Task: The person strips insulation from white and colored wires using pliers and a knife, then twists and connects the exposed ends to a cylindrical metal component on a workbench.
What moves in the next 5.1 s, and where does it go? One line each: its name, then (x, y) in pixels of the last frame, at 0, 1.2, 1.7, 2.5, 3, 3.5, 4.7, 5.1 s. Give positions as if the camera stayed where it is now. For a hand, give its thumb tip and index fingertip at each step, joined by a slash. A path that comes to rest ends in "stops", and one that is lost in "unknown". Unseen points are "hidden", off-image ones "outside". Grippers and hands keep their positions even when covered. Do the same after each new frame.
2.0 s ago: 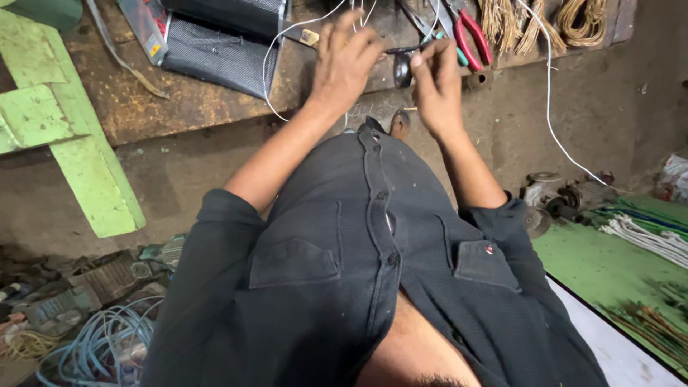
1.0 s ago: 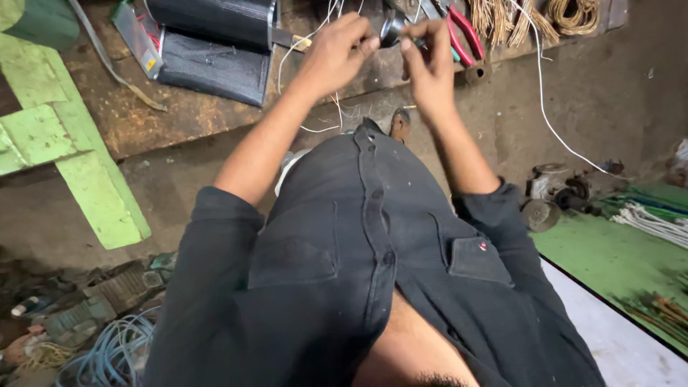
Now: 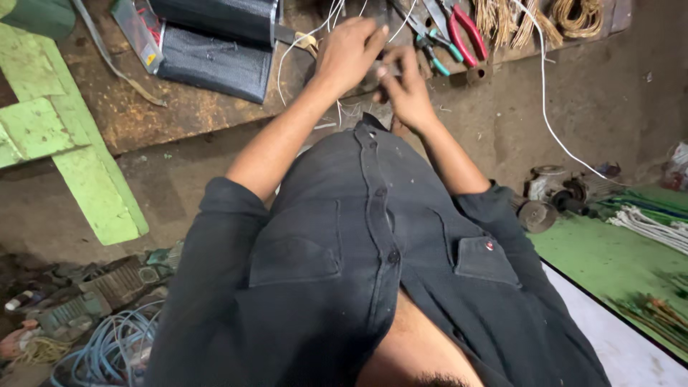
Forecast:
left hand: (384, 29)/(367, 40) (388, 29)/(371, 38) (382, 39)/(366, 36) (383, 40)/(371, 38) (392, 33)/(379, 40) (373, 58)/(377, 42) (340, 37)/(358, 16) (358, 18)/outside
right hand: (382, 76)/(389, 67) (409, 40)/(420, 35) (413, 12)/(413, 9) (380, 59)/(383, 49) (380, 135)/(371, 142) (388, 59)/(383, 44) (398, 30)/(401, 17) (397, 19)/(409, 0)

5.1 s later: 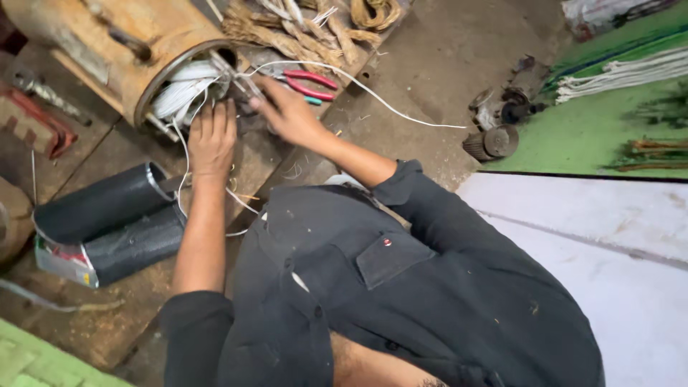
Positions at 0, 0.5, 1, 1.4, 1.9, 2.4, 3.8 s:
cylindrical motor housing with white windings: (145, 59) (145, 59) (145, 59) (145, 59) (145, 59) (145, 59) (166, 104)
long white lead wire: (371, 95) (378, 81) (352, 92) (351, 87) (370, 66) (371, 22) (342, 83)
left hand: (230, 121)/(228, 96) (248, 109)/(244, 80) (249, 100)/(245, 67) (251, 103)/(252, 78) (251, 101)/(247, 75) (253, 98)/(246, 80) (256, 94)/(246, 69)
right hand: (256, 104)/(255, 84) (264, 75)/(261, 62) (265, 77)/(266, 71) (265, 68)/(269, 65) (255, 67)/(262, 62) (249, 69)/(257, 55) (261, 103)/(253, 62)

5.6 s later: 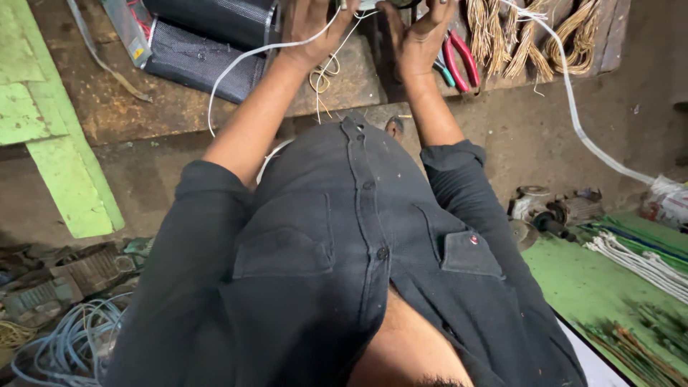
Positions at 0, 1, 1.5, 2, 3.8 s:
cylindrical motor housing with white windings: (376, 3) (391, 1) (388, 3) outside hidden
left hand: (355, 13)/outside (354, 29)/(364, 15) (347, 21)/(352, 15) (355, 12)/(393, 1) (366, 30)/outside
right hand: outside (410, 6)/outside outside outside (409, 18)/outside

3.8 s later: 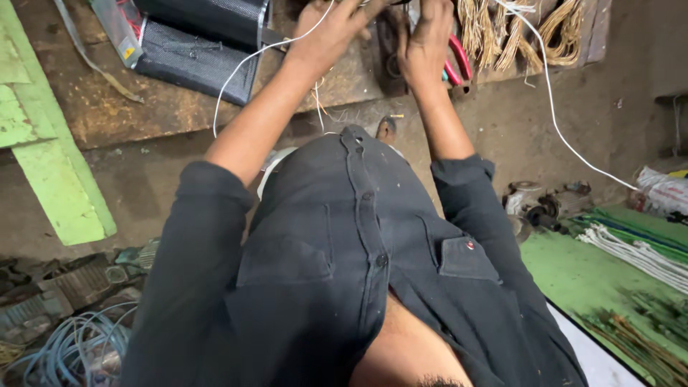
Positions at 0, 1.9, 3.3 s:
right hand: (401, 14)/outside (381, 80)/(375, 78) (459, 27)/(464, 21)

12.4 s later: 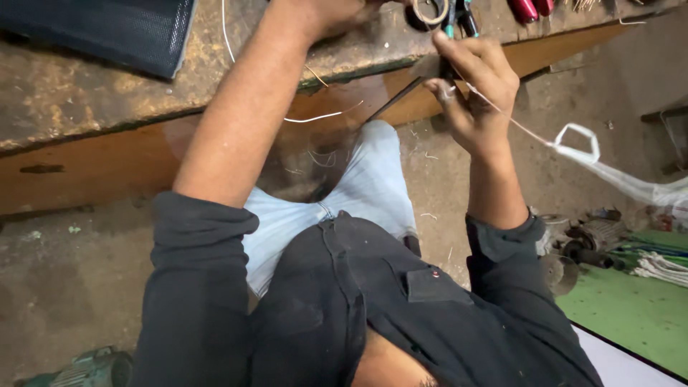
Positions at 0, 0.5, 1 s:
white wire with copper end: (532, 134) (501, 198) (511, 217)
right hand: (430, 83)/(444, 43) (470, 211)/(496, 202) (402, 77)/(421, 31)

